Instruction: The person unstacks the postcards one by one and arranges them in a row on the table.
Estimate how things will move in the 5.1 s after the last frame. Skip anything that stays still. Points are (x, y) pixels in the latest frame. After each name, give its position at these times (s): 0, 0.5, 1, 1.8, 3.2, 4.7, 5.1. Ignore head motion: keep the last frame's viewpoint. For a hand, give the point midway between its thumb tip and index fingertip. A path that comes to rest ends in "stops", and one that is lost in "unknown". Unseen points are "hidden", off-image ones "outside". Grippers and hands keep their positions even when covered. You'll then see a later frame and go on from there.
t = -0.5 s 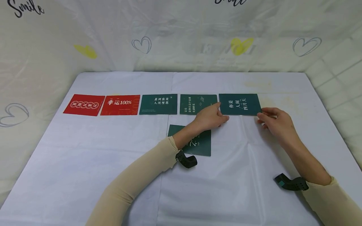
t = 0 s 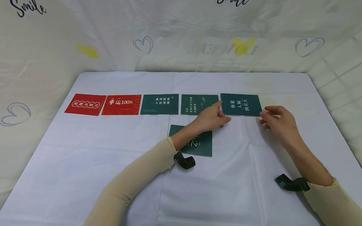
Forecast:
green postcard reading 心之所向: (193, 143) (193, 143) (193, 143) (193, 143) (190, 141) (198, 124) (202, 118)
left hand: (231, 109) (226, 110) (213, 116) (198, 129) (189, 141) (194, 123) (198, 120)
right hand: (269, 109) (259, 107) (238, 113) (213, 134) (207, 143) (225, 120) (229, 117)

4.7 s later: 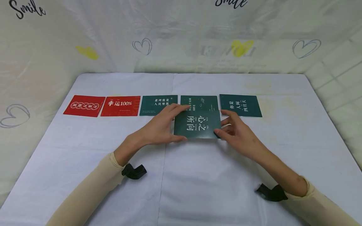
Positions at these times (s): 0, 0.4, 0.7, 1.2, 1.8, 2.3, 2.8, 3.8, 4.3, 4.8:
green postcard reading 心之所向: (197, 124) (202, 118) (203, 118) (209, 110) (214, 106) (220, 104) (225, 103) (235, 101) (243, 100) (251, 99)
left hand: (193, 124) (197, 121) (199, 120) (199, 111) (202, 109) (206, 106) (212, 103) (221, 101) (228, 101) (235, 101)
right hand: (223, 121) (227, 118) (229, 117) (236, 111) (242, 108) (246, 106) (250, 105) (259, 104) (267, 104) (277, 104)

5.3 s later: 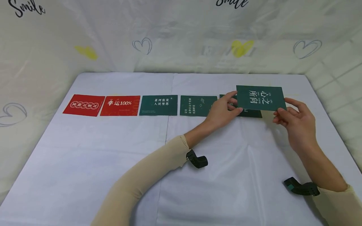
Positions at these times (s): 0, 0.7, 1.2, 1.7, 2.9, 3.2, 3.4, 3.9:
green postcard reading 心之所向: (261, 98) (269, 98) (276, 99) (281, 100) (283, 104) stops
left hand: (244, 100) (253, 101) (262, 103) (267, 107) (276, 114) stops
right hand: (288, 103) (296, 103) (303, 105) (307, 105) (310, 108) stops

